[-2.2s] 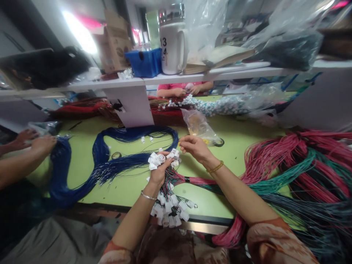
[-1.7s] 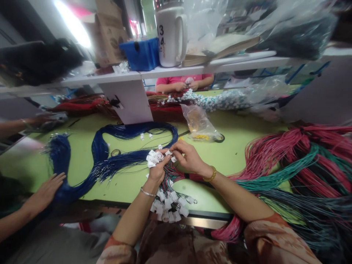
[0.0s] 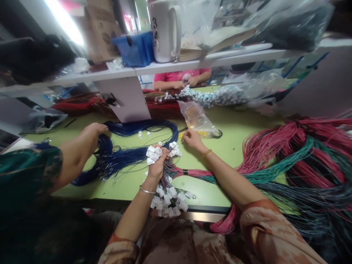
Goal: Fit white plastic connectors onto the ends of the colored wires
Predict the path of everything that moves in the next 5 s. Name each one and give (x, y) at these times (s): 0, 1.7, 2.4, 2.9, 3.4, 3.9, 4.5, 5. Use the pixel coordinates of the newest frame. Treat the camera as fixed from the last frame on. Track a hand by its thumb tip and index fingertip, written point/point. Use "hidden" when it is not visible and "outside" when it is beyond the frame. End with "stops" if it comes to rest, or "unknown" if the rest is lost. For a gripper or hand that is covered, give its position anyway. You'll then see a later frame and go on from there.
bundle of red, green and black wires with white connectors: (185, 172) (175, 176) (185, 171) stops
right hand: (184, 137)/(183, 137) (169, 155)/(162, 149) (183, 138)/(181, 138) (186, 137)/(184, 137) (173, 138)/(172, 136) (171, 142)/(169, 140) (171, 140)/(170, 139) (197, 138)/(194, 139)

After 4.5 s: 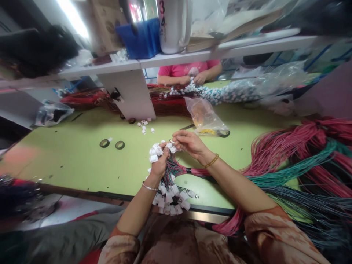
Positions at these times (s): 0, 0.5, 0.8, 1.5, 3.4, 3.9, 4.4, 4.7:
right hand: (175, 138)/(174, 136) (203, 136)/(199, 137) (209, 145)/(209, 143) (176, 141)/(176, 140) (188, 136)/(187, 137) (179, 132)/(181, 133) (174, 140)/(174, 138) (175, 142)/(172, 144)

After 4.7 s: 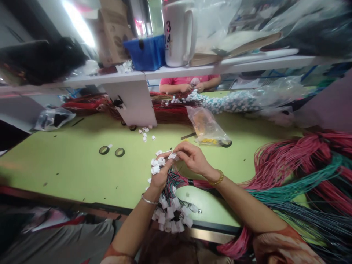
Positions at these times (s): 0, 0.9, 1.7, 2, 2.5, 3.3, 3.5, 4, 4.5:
bundle of red, green and black wires with white connectors: (190, 182) (191, 181) (182, 183) (191, 182) stops
right hand: (177, 153)/(174, 155) (177, 154)/(177, 154) (176, 163)/(170, 158) (176, 156)/(170, 150) (190, 143)/(188, 144) (180, 149)/(182, 147) (179, 144)/(184, 147) (180, 147)/(182, 146) (180, 149)/(178, 147)

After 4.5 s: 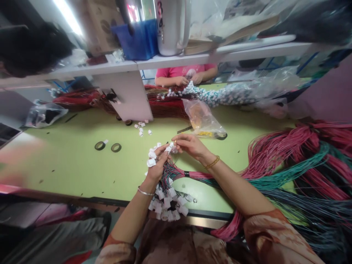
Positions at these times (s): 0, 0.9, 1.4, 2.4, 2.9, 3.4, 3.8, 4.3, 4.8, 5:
left hand: (168, 152)/(168, 146) (169, 154)/(167, 149) (170, 154)/(167, 149) (170, 153)/(158, 145) (161, 150)/(160, 147) (166, 151)/(166, 142) (169, 153)/(167, 148) (169, 153)/(166, 149) (167, 151)/(163, 147) (166, 152)/(161, 148)
right hand: (175, 142)/(173, 141) (173, 149)/(171, 147) (172, 148)/(173, 146) (182, 138)/(182, 138) (182, 135)/(182, 136) (172, 144)/(172, 143) (173, 148)/(170, 150) (171, 152)/(167, 150) (186, 134)/(182, 134) (186, 134)/(184, 134)

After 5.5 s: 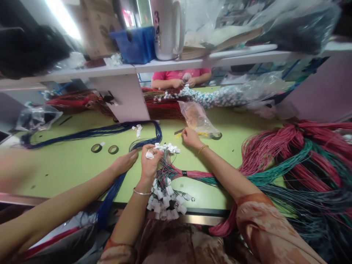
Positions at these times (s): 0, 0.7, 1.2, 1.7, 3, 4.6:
left hand: (163, 151)/(153, 147) (165, 151)/(164, 144) (165, 151)/(165, 146) (166, 151)/(166, 146) (167, 154)/(167, 149) unknown
right hand: (184, 135)/(182, 135) (172, 144)/(172, 142) (172, 146)/(170, 144) (173, 144)/(170, 145) (172, 154)/(167, 148) (181, 177)/(174, 172)

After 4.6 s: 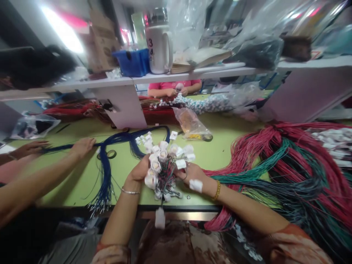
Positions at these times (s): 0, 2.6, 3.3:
bundle of red, green and black wires with white connectors: (177, 173) hidden (245, 151)

